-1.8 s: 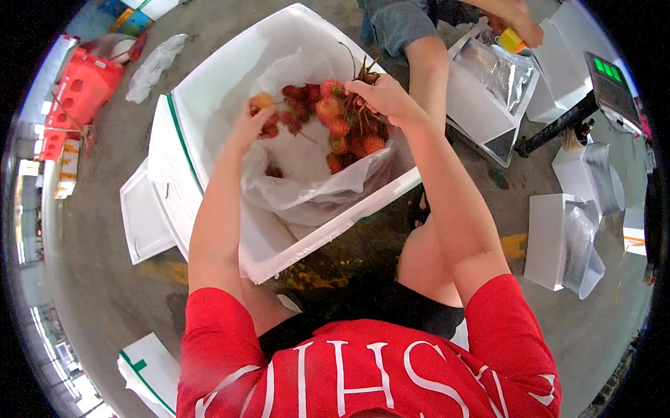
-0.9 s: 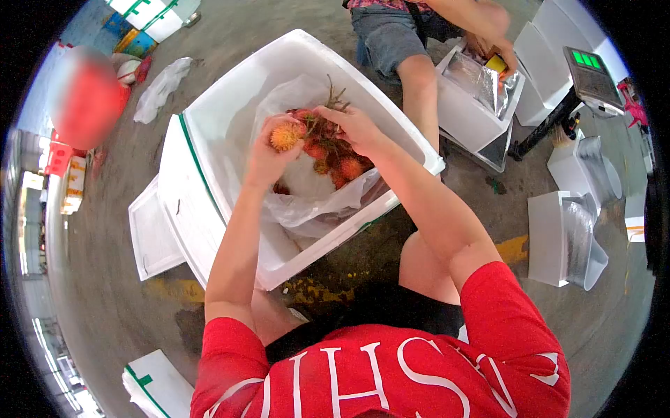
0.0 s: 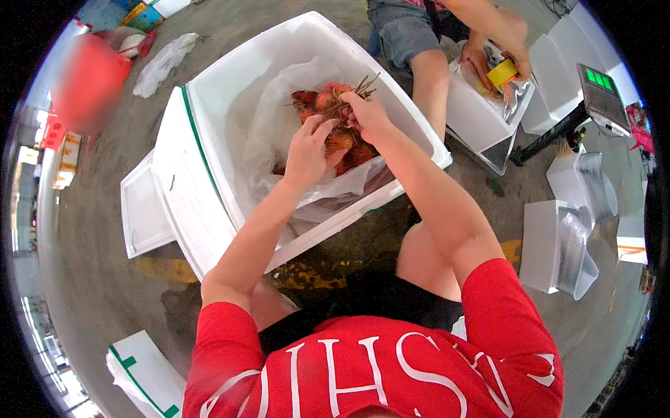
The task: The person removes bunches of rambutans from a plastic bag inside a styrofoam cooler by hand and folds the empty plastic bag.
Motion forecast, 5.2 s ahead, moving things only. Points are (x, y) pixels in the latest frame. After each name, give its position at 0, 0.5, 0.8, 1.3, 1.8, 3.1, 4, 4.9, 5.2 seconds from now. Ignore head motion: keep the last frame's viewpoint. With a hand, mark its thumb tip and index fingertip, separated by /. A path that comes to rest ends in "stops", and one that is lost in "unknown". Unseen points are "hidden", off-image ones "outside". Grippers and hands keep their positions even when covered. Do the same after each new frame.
large bunch of rambutans with stems: (340, 127) (335, 127) (333, 126) (355, 99) (357, 103) (334, 124) (333, 137) (324, 140) (324, 130)
left hand: (337, 146)/(333, 121) (321, 102)/(313, 108) (302, 89)/(303, 93) (330, 208)/(333, 197) (330, 206)/(336, 193) (305, 126)/(305, 121) (311, 120)/(308, 116) (296, 126)/(297, 122) (298, 176)/(298, 171)
right hand: (341, 94)/(342, 98) (325, 102)/(325, 105) (321, 104)/(326, 106) (357, 70)/(354, 71) (355, 75)/(355, 78) (323, 97)/(324, 101) (318, 110)/(321, 116) (310, 118)/(310, 118) (316, 105)/(316, 102)

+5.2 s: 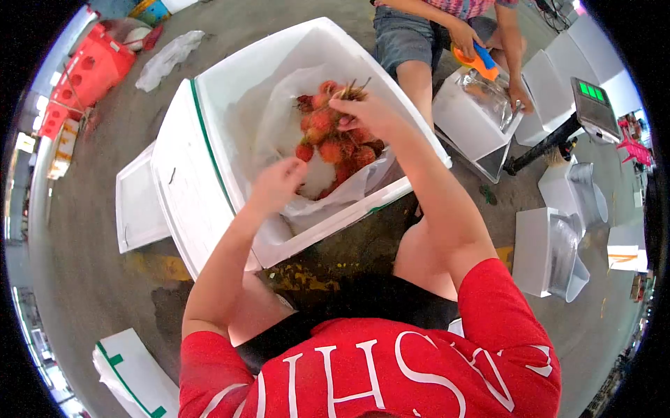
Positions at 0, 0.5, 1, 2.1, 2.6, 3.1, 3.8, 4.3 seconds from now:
large bunch of rambutans with stems: (337, 127) (330, 99) (310, 84) (377, 87) (357, 108) (324, 150) (331, 138) (332, 159)
left hand: (308, 171)/(307, 167) (344, 231)/(343, 210) (345, 232)/(338, 213) (297, 130)/(300, 127) (277, 138)/(283, 133) (310, 120)/(310, 113) (309, 129)/(310, 118) (312, 144)/(317, 139)
right hand: (332, 103)/(330, 101) (350, 65)/(351, 63) (344, 44)/(344, 42) (410, 63)/(405, 59) (356, 85)/(353, 86) (313, 125)/(311, 130) (336, 111)/(329, 115) (327, 133)/(329, 130)

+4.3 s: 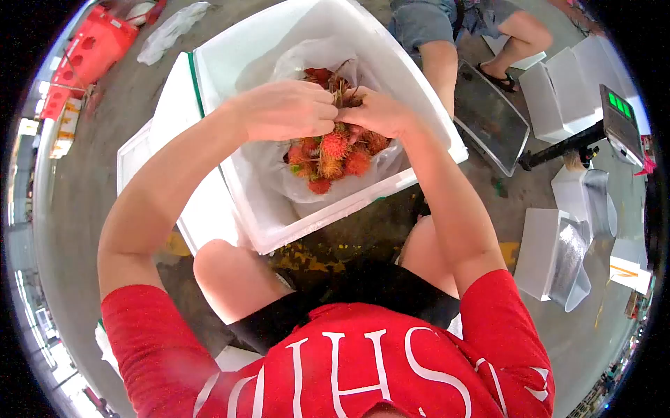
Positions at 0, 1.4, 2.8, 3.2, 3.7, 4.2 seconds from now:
large bunch of rambutans with stems: (333, 144) (345, 125) (563, 46) (565, 52) (546, 50) (539, 56)
left hand: (310, 127)/(315, 122) (320, 120)/(315, 133) (186, 131)/(184, 127) (291, 141)/(285, 118) (361, 214)/(364, 188) (361, 213)/(364, 188)

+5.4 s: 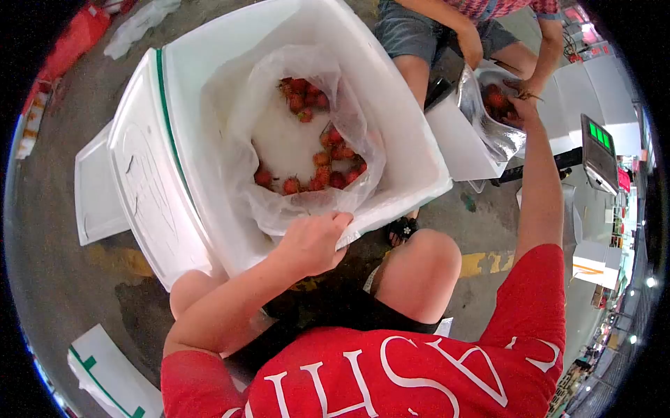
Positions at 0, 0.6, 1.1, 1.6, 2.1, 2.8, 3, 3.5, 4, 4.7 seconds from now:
handful of rambutans: hidden (329, 129) (321, 138) (368, 62) (540, 81) hidden hidden hidden hidden hidden
left hand: (343, 244)/(347, 218) (339, 246)/(338, 225) (337, 243)/(340, 224) (334, 240)/(337, 231) (342, 250)/(342, 224) (340, 246)/(340, 224) (337, 248)/(338, 225) (333, 243)/(338, 232) stops
right hand: (507, 90)/(508, 92) (333, 164)/(311, 143) (332, 149)/(308, 131) (366, 67)/(351, 23) (529, 73)/(547, 65) (313, 153)/(305, 155) (306, 175)/(287, 159) (294, 198)/(271, 187) (300, 189)/(280, 170) (412, 62)/(410, 44)

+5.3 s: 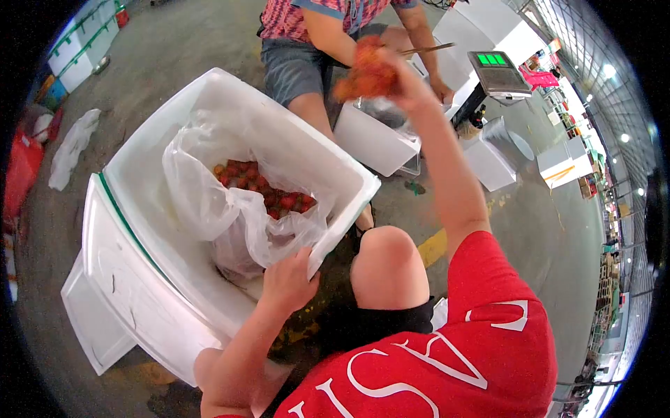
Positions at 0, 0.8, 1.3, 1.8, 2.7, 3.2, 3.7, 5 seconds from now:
clear plastic bag: (246, 204) (246, 204) (224, 213) (241, 198) (239, 225) (229, 225) (243, 226) (250, 214)
small rambutan bunch with a long stem: (368, 71) (396, 100) hidden hidden hidden hidden hidden hidden
handful of rambutans: hidden hidden hidden hidden (221, 233) (217, 237) (236, 243) (403, 51)
left hand: (318, 273)/(308, 253) (317, 275)/(309, 252) (233, 263)/(222, 245) (200, 232)/(182, 220) (179, 241)/(182, 226) (176, 234)/(179, 222) (176, 234)/(180, 225) (178, 236)/(178, 218)
right hand: (380, 51)/(365, 52) (406, 80)/(414, 77) (256, 241)/(256, 241) (270, 171)/(267, 160) (232, 221)/(227, 220) (225, 246)/(209, 230) (245, 256)/(227, 253) (391, 45)/(397, 34)

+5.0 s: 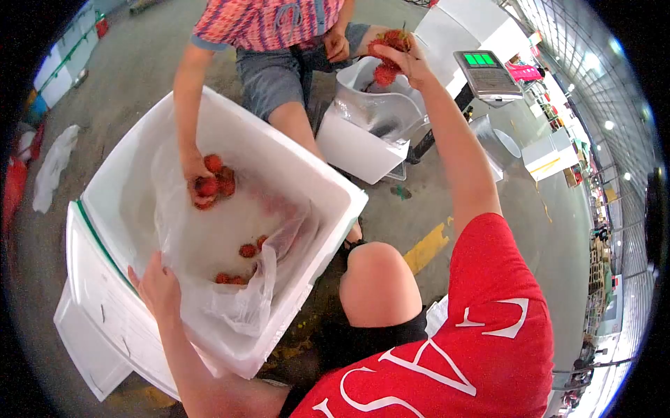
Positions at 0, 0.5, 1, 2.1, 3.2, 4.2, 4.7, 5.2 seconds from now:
clear plastic bag: (232, 235) (228, 238) (213, 245) (207, 255) (225, 236) (213, 239) (210, 246) (208, 247)
handful of rambutans: (243, 263) (243, 263) (259, 255) (294, 242) (292, 111) hidden hidden hidden
left hand: (160, 268)/(159, 249) (159, 269)/(157, 257) (166, 268)/(163, 256) (158, 266)/(161, 266) (165, 267)/(164, 263) stops
right hand: (376, 49)/(383, 36) (378, 65)/(375, 60) (276, 262)/(250, 254) (293, 258)/(295, 250) (299, 123)/(295, 87) (220, 263)/(217, 261) (229, 284)/(222, 281) (297, 253)/(301, 244)

